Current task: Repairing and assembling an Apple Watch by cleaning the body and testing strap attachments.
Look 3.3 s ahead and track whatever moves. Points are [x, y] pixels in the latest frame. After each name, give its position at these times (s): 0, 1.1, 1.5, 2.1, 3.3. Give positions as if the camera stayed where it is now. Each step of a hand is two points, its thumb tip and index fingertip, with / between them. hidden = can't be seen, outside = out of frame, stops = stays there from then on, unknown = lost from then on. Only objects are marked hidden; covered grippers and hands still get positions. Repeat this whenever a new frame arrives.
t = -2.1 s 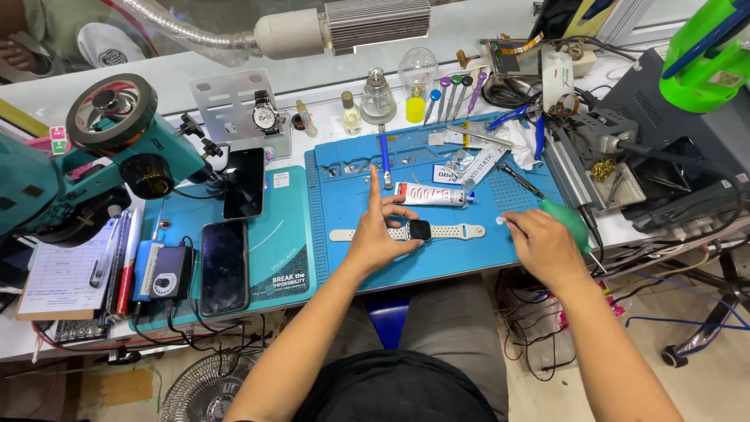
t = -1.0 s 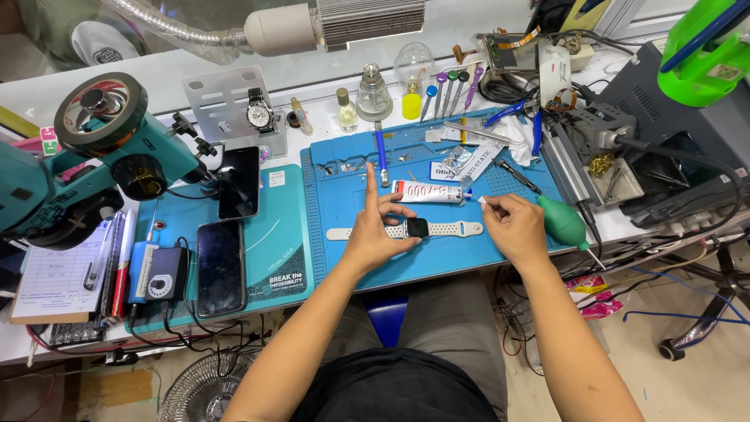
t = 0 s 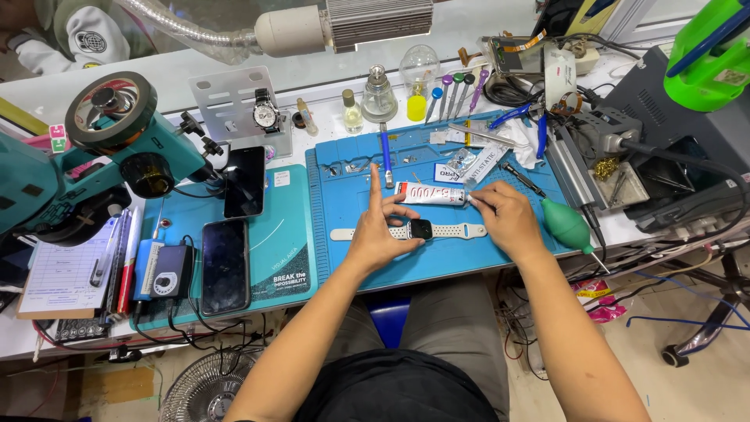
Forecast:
B-7000 glue tube: [430, 195] [429, 195] [453, 173] stops
small white glue cap: [469, 197] [468, 197] [478, 192] [496, 184] [496, 184]
left hand: [420, 243]/[369, 167] [419, 242]/[368, 167] [419, 242]/[369, 166] [414, 242]/[373, 165] [280, 195]/[329, 168]
right hand: [476, 198]/[471, 196] [472, 191]/[480, 208] [455, 209]/[453, 193] [423, 237]/[418, 230] [522, 153]/[526, 127]

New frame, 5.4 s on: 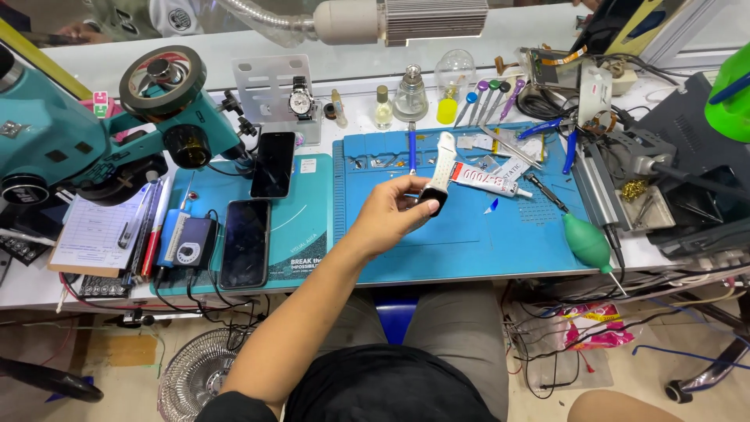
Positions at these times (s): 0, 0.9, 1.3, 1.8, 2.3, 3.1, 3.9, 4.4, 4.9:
Apple Watch with white perforated strap: [434, 199] [433, 203] [434, 205] [405, 200] [397, 214] [395, 210] stops
white cleaning cloth: hidden [465, 231] [474, 208] [478, 113] [420, 64] [461, 59] [458, 59] [457, 62] [470, 93]
left hand: [436, 205]/[436, 185] [440, 203]/[432, 191] [437, 205]/[432, 191] [409, 196]/[405, 184] [400, 208]/[398, 198] stops
right hand: [748, 344]/[749, 338] [454, 199]/[447, 203] [448, 199]/[448, 202] [480, 111]/[476, 103] [432, 71]/[427, 66] [426, 77]/[415, 77] [430, 83]/[416, 79] stops

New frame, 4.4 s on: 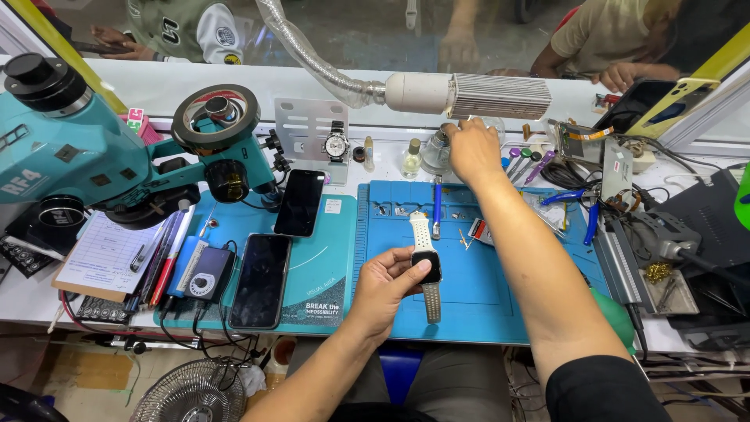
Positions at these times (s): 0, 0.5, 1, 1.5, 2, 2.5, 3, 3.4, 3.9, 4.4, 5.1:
Apple Watch with white perforated strap: [425, 267] [424, 265] [427, 264] [440, 266] [442, 268] [454, 273] [445, 263] [433, 252] [429, 247] stops
white cleaning cloth: [492, 125] [508, 159] [530, 206] [536, 246] [532, 249] [460, 259] [453, 252] [446, 258] [458, 252] [442, 251] [459, 238]
left hand: [429, 263]/[425, 251] [428, 262]/[425, 251] [431, 261]/[426, 251] [444, 263]/[438, 253] [446, 265]/[440, 255] [458, 269]/[451, 257] [449, 258]/[442, 248] [438, 250]/[430, 241] [430, 241]/[421, 237] [425, 239]/[412, 244] [428, 239]/[413, 248]
right hand: [460, 140]/[447, 133] [459, 143]/[444, 133] [509, 192]/[509, 195] [528, 234]/[519, 231] [513, 236]/[504, 230] [479, 248]/[458, 253] [481, 261]/[454, 257] [471, 277]/[449, 265] [468, 270]/[455, 253] [446, 272]/[434, 259] [468, 258]/[455, 243]

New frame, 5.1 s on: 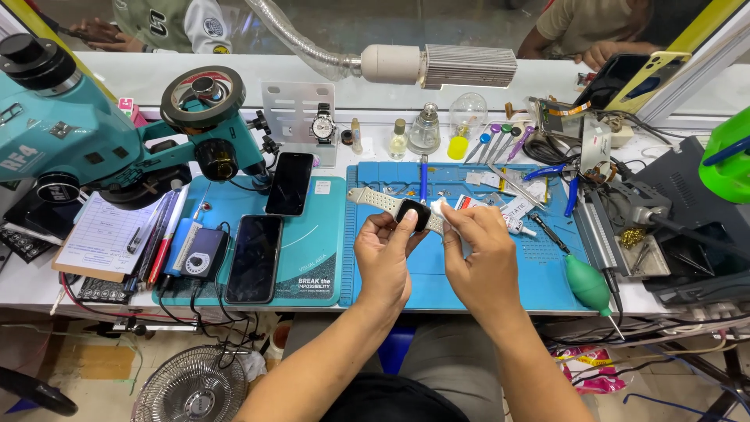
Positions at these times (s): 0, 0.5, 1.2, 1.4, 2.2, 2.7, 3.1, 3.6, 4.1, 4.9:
Apple Watch with white perforated strap: [412, 216] [407, 212] [428, 217] [433, 218] [440, 242] [441, 245] [442, 227] [438, 224] [434, 211] [433, 203]
white cleaning cloth: [439, 206] [431, 219] [440, 177] [436, 177] [419, 204] [419, 208] [442, 196] [445, 204] [443, 193] [438, 182]
left hand: [412, 210]/[398, 220] [406, 208]/[392, 217] [433, 216]/[412, 225] [440, 221]/[419, 229] [430, 247]/[408, 170] [449, 250]/[409, 181] [440, 232]/[438, 210] [444, 223]/[446, 206] [439, 210]/[438, 195] [432, 203]/[425, 188]
right hand: [448, 225]/[436, 211] [446, 235]/[435, 217] [452, 188]/[445, 170] [448, 188]/[439, 170] [442, 214]/[421, 206] [447, 217]/[420, 206] [465, 201]/[437, 202] [476, 209]/[443, 209] [475, 201]/[441, 201] [468, 193]/[442, 187]

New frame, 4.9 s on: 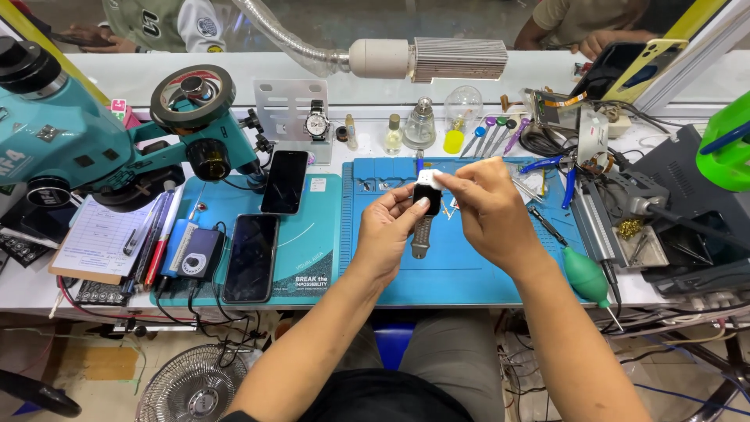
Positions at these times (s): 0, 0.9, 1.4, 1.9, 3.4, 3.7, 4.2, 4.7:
Apple Watch with white perforated strap: [427, 199] [420, 195] [409, 189] [410, 190] [434, 212] [422, 206] [409, 195] [403, 189]
white cleaning cloth: [430, 178] [432, 187] [427, 198] [426, 203] [456, 189] [454, 188] [437, 193] [415, 202]
left hand: [425, 199]/[419, 184] [421, 196]/[408, 189] [416, 191]/[395, 196] [414, 192]/[394, 196] [436, 214]/[429, 197] [426, 206]/[415, 194] [410, 193]/[388, 201] [406, 190]/[384, 200]
right hand: [461, 189]/[434, 182] [455, 204]/[432, 187] [446, 217]/[422, 196] [445, 220]/[418, 202] [476, 202]/[445, 188] [476, 201]/[446, 184] [454, 207]/[431, 191] [427, 226]/[406, 209]

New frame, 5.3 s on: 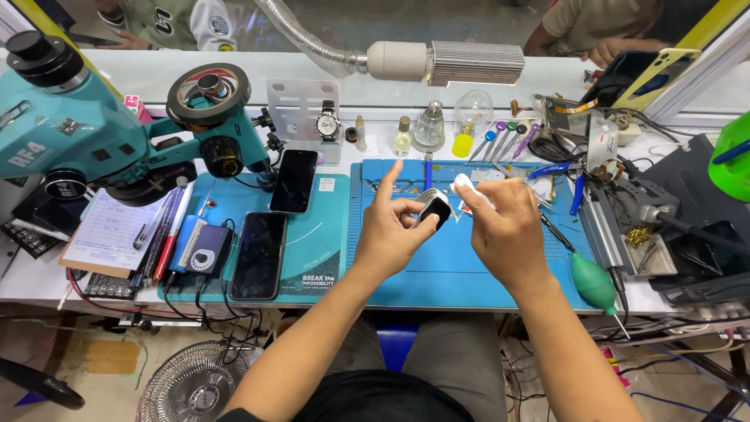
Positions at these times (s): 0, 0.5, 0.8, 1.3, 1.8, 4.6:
Apple Watch with white perforated strap: [435, 213] [436, 216] [429, 201] [430, 205] [429, 208] [426, 195]
white cleaning cloth: [464, 185] [442, 196] [440, 190] [457, 177] [463, 190] [463, 190]
left hand: [433, 220]/[403, 168] [437, 217]/[393, 157] [429, 206]/[378, 156] [430, 211]/[380, 161] [431, 213]/[378, 163] [424, 201]/[405, 180]
right hand: [478, 201]/[453, 193] [468, 204]/[436, 198] [465, 204]/[433, 193] [475, 191]/[446, 179] [484, 191]/[483, 161] [748, 146]/[714, 152]

